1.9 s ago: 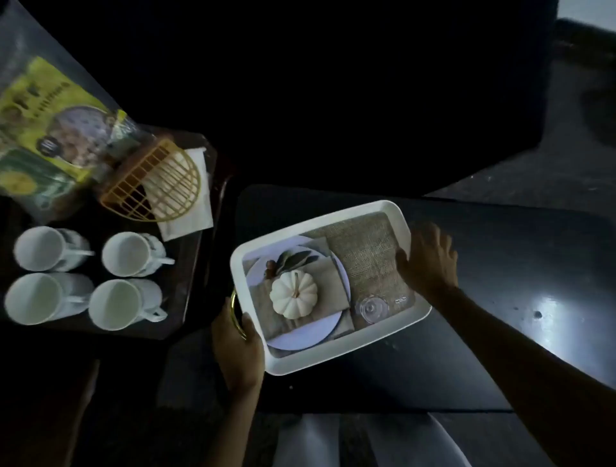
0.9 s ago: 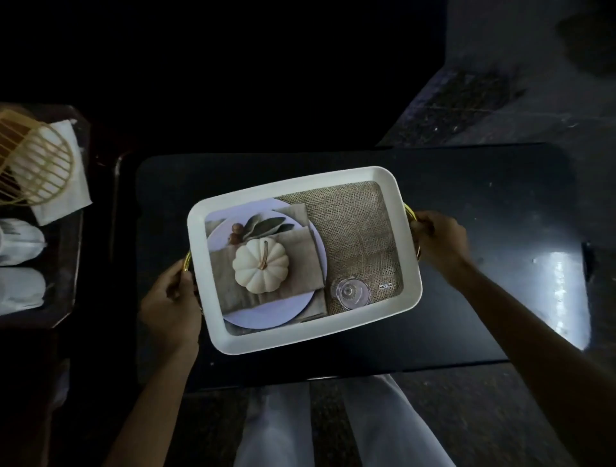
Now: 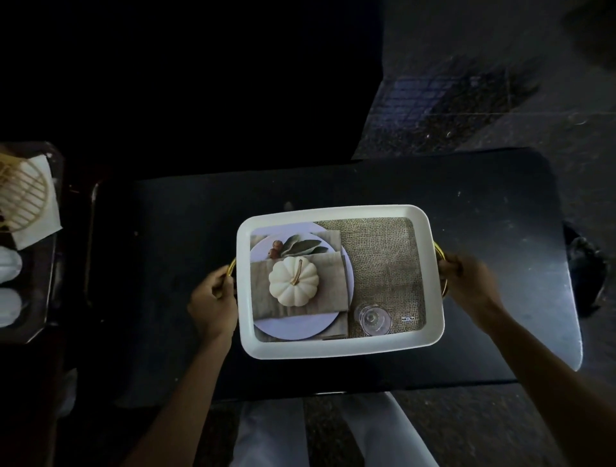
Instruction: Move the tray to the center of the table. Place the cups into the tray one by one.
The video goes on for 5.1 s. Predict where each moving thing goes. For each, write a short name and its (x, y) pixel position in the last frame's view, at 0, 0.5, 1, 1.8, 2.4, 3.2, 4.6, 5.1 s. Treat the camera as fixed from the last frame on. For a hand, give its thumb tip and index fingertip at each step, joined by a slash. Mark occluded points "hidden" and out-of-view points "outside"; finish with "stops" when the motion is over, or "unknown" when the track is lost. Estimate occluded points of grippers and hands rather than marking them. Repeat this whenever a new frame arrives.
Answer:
white serving tray with gold handles: (340, 281) (352, 277) (364, 271) stops
wide white cup: (8, 307) (8, 307) (8, 307) (8, 307) (5, 320) (242, 325) (274, 328) (267, 328)
left hand: (227, 280)/(227, 267) (225, 282)/(224, 270) (103, 340)/(104, 323) outside outside (201, 329)/(208, 324) (236, 333)/(243, 322) (105, 347)/(110, 329)
right hand: (444, 262)/(434, 268) (451, 264)/(446, 262) (269, 299)/(267, 285) outside (17, 335)/(14, 333) (262, 339)/(254, 331) (312, 341)/(299, 321) (238, 318)/(222, 304)

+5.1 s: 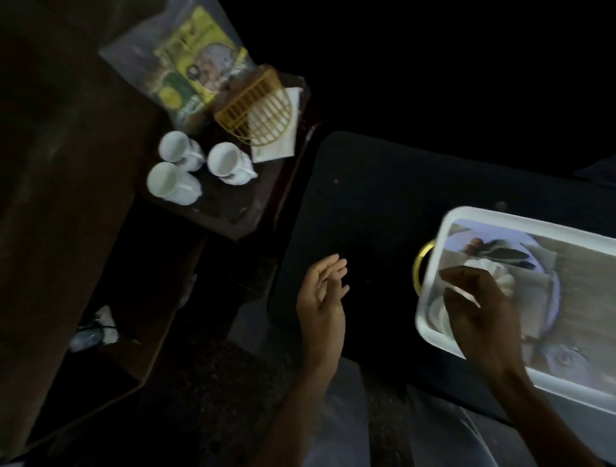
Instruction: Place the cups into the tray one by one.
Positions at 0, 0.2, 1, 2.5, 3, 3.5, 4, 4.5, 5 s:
small white patterned cup: (229, 163) (229, 163) (228, 162) (475, 263) (470, 271) (468, 275) (467, 275) (467, 275) hidden
left hand: (333, 269)/(337, 256) (263, 247)/(267, 233) (205, 163)/(205, 150) (457, 242)/(465, 245) (454, 255)/(461, 257) (449, 259)/(454, 261) (434, 252)/(434, 240) (312, 265)/(304, 237) (155, 210)/(147, 190)
right hand: (451, 296)/(445, 276) (375, 263)/(370, 245) (243, 172)/(246, 165) (503, 277)/(500, 272) (498, 281)/(493, 278) (492, 285)/(487, 282) (485, 285)/(490, 259) (350, 265)/(372, 224) (211, 223)/(220, 183)

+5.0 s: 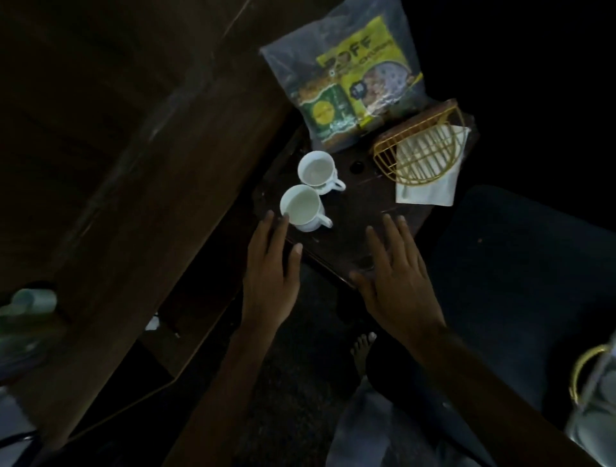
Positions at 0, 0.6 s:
left hand: (296, 244)/(284, 216) (278, 210)/(288, 204)
right hand: (354, 271)/(371, 226) (330, 225)/(325, 219)

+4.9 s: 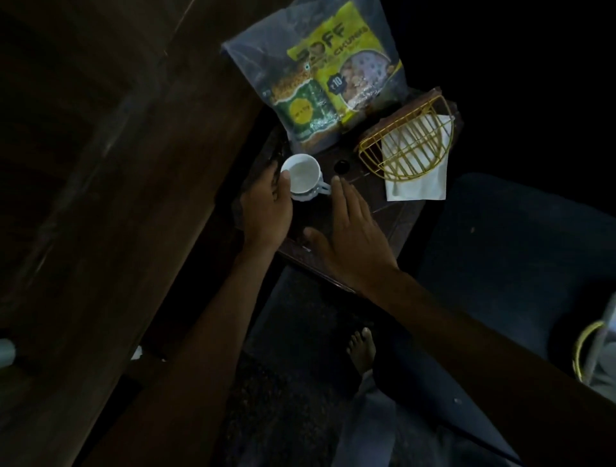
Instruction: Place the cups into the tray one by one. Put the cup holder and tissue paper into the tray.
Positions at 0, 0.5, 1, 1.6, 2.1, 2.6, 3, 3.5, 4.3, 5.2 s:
small white patterned cup: (302, 176) (305, 186) (436, 274) outside outside outside outside stops
gold wire holder with wooden base: (406, 136) (406, 136) (406, 136) (406, 136) (406, 136) (406, 136) (406, 136) (406, 136) (417, 134) (538, 251)
left hand: (285, 173)/(277, 163) (288, 191)/(288, 187) (419, 280)/(420, 265) outside outside outside outside (510, 306)/(503, 275) (438, 174)/(435, 100) (595, 281)/(549, 223)
right hand: (305, 227)/(336, 178) (335, 197)/(337, 185) (493, 287)/(484, 283) outside outside outside outside outside (440, 235)/(483, 193) outside/(605, 254)

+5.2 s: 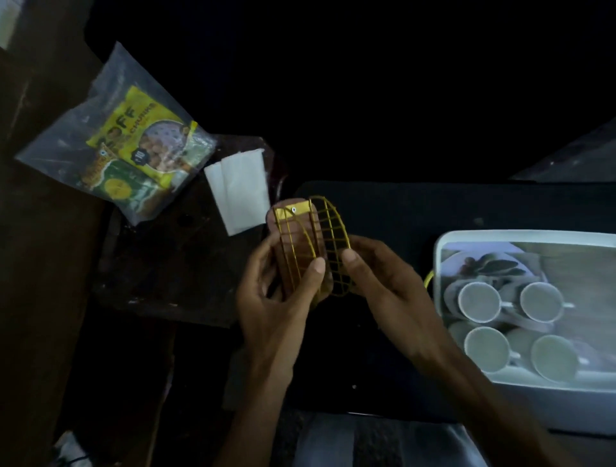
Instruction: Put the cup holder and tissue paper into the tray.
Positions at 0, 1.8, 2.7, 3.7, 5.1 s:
gold wire holder with wooden base: (308, 248) outside hidden hidden outside
white folded tissue papers: (239, 191) (239, 191) (239, 191) (256, 213) (578, 299)
left hand: (323, 265)/(286, 230) outside (295, 253)/(268, 223) (233, 232)/(218, 226) (546, 252)/(551, 249)
right hand: (347, 255)/(340, 237) outside (337, 268)/(358, 227) (272, 235)/(268, 237) outside

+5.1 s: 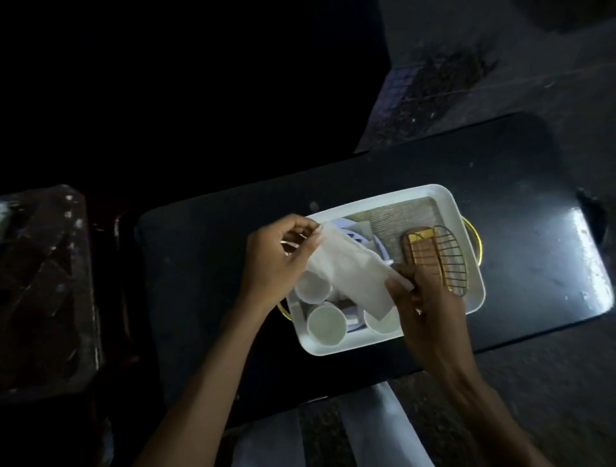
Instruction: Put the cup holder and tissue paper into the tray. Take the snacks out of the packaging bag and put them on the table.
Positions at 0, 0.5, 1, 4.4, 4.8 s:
white folded tissue papers: (354, 268) (467, 257) (442, 265) hidden hidden
left hand: (318, 234)/(320, 231) (448, 215)/(449, 210) (426, 229)/(429, 219) unknown
right hand: (389, 282)/(386, 274) (482, 289)/(492, 270) (451, 296)/(458, 276) unknown

